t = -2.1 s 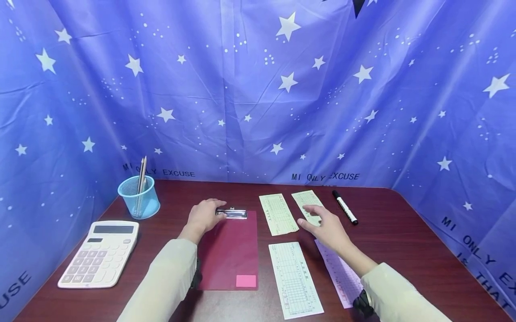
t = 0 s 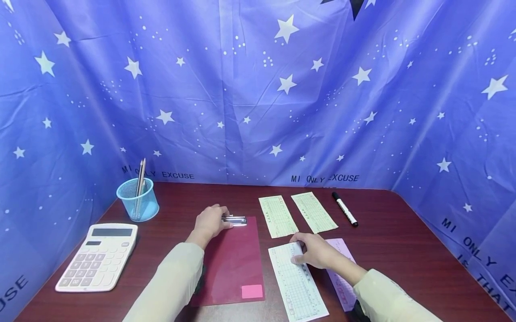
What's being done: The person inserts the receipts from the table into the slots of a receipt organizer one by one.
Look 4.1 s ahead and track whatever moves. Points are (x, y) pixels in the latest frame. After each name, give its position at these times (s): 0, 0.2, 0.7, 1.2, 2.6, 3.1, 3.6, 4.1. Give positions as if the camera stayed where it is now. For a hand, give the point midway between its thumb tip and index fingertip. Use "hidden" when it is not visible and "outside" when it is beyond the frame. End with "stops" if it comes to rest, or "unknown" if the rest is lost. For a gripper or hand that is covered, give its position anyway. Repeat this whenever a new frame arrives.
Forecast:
red clipboard: (231, 259) (231, 259) (231, 260) (236, 261) (237, 262) (234, 276) (245, 279) (246, 277)
white receipt: (297, 281) (296, 282) (295, 282) (294, 281) (296, 250) (264, 248) (250, 250) (240, 251)
right hand: (295, 256) (295, 257) (297, 256) (299, 255) (313, 221) (292, 229) (278, 236) (269, 239)

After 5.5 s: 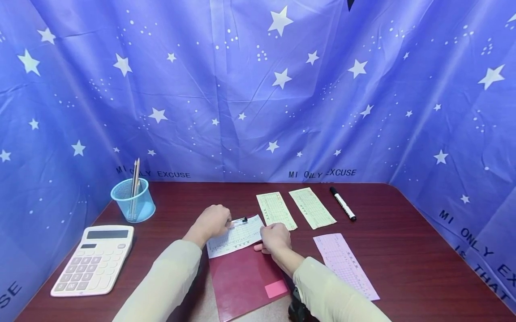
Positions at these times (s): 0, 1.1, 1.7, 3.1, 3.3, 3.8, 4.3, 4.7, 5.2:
right hand: (266, 233) (264, 232) (264, 235) (264, 240) (264, 240) (264, 239) (264, 240) (266, 240) (324, 239)

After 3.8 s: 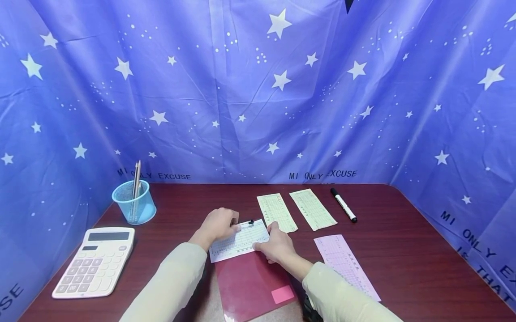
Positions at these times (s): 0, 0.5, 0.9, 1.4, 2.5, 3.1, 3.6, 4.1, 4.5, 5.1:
red clipboard: (250, 269) (249, 270) (251, 269) (251, 269) (250, 269) (251, 269) (248, 270) (253, 292) stops
pink receipt: (346, 267) (346, 267) (346, 267) (346, 267) (364, 276) (343, 255) (296, 252) (258, 255) (256, 259) (251, 263)
right hand: (264, 241) (264, 242) (267, 242) (325, 241) (355, 250) (353, 229) (316, 226) (282, 233) (280, 239) (278, 247)

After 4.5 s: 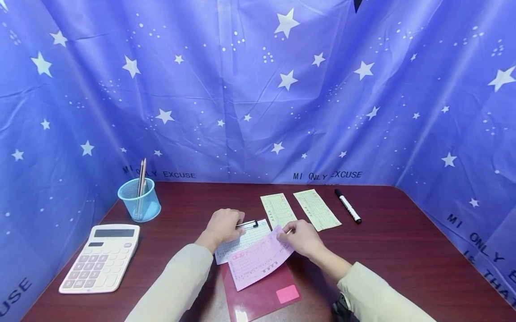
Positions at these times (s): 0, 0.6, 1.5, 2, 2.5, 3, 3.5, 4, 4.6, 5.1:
red clipboard: (257, 290) (257, 289) (254, 271) (252, 271) (250, 271) stops
pink receipt: (260, 259) (255, 262) (241, 247) (241, 242) stops
right hand: (284, 239) (282, 247) (271, 244) (269, 240) (269, 238) (269, 239) (278, 236) (310, 226) (337, 220) (338, 225)

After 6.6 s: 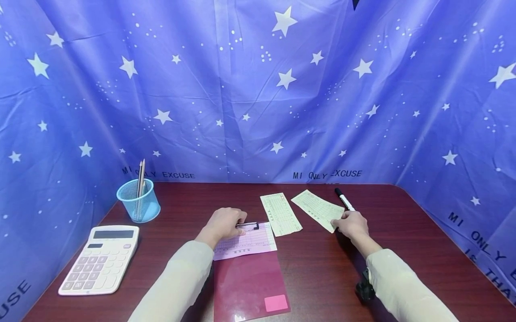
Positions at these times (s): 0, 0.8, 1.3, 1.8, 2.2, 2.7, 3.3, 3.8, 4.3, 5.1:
red clipboard: (248, 272) (248, 272) (248, 272) (248, 272) (247, 274) (249, 284) (249, 277) (248, 274) (248, 273) (250, 270)
pale yellow receipt: (318, 210) (328, 195) (317, 201) (292, 220) (277, 240) (255, 253) (242, 250) (242, 248) (241, 247) (241, 239)
right hand: (342, 225) (358, 203) (348, 204) (322, 214) (304, 229) (283, 242) (269, 242) (270, 241) (270, 241) (269, 235)

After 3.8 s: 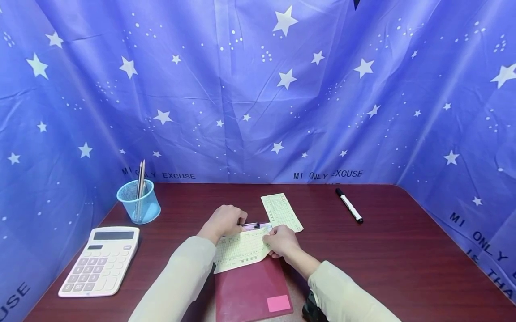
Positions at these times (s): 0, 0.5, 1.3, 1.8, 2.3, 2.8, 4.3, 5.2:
pale yellow receipt: (281, 212) (281, 212) (281, 212) (281, 212) (281, 212) (279, 215) (291, 216) (281, 233)
right hand: (271, 242) (271, 242) (270, 236) (268, 236) (284, 227) (305, 223) (320, 214) (309, 221)

